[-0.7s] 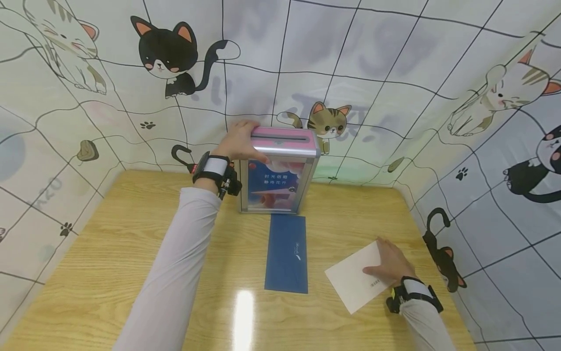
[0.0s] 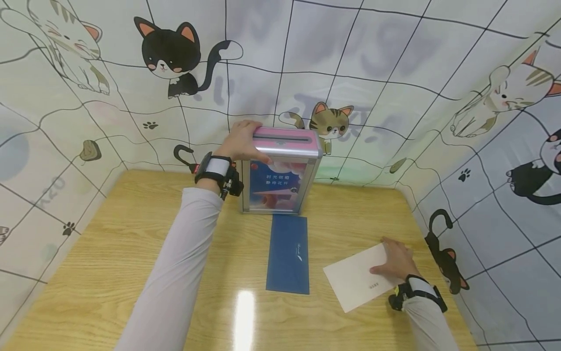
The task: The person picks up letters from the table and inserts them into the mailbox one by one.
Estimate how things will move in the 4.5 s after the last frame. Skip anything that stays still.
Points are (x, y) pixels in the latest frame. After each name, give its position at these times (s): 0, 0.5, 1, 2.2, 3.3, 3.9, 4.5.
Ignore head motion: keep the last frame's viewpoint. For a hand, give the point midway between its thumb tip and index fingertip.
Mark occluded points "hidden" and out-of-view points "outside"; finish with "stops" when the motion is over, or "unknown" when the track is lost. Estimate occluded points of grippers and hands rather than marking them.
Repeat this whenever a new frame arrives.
white envelope: (362, 277) (365, 275) (367, 275) (362, 253) (351, 229) (324, 217) (303, 211)
right hand: (381, 255) (393, 256) (397, 254) (397, 235) (389, 207) (362, 194) (338, 188)

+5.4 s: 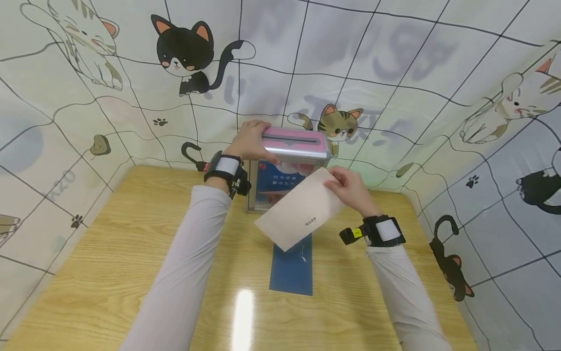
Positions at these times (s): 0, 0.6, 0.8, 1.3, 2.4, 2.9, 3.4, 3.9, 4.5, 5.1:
white envelope: (301, 209) (308, 201) (306, 202) (303, 190) (311, 86) (303, 97) (297, 118) (289, 132) hidden hidden
right hand: (327, 179) (307, 173) (303, 175) (301, 156) (315, 31) (305, 48) (293, 82) (286, 116) (289, 121) (309, 148)

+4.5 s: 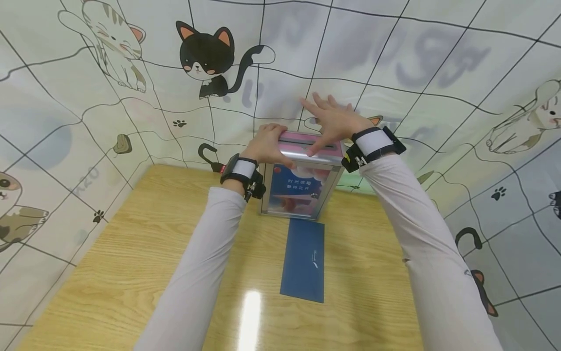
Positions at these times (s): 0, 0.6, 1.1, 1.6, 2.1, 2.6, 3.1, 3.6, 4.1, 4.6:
left hand: (294, 146) (295, 146) (295, 146) (325, 183) (333, 237) (327, 256) (324, 271) (324, 283) (324, 286) (325, 290)
right hand: (307, 125) (325, 152) stops

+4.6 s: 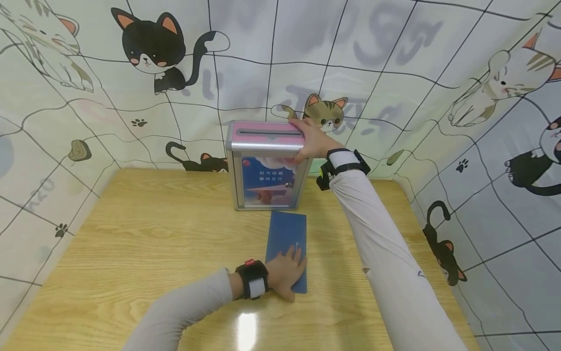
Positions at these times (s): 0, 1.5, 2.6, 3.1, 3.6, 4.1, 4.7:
blue envelope: (287, 251) (286, 246) (290, 215) (280, 199) (277, 188) (261, 168) (244, 160)
left hand: (305, 279) (305, 271) (302, 212) (296, 184) (287, 163) (245, 141) (235, 132)

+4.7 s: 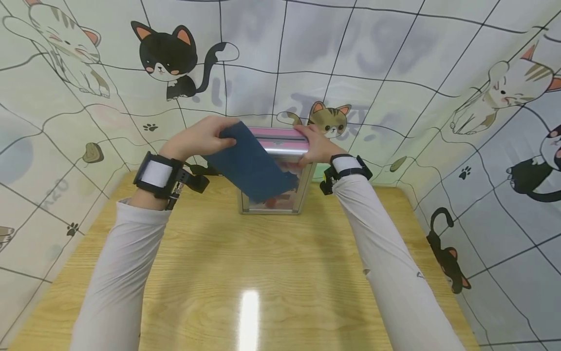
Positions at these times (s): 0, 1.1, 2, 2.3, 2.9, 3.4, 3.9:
blue envelope: (251, 164) (262, 155) (257, 90) (255, 97) (258, 111) (271, 126) hidden
left hand: (243, 136) (273, 125) (232, 61) (233, 70) (251, 83) (276, 104) unknown

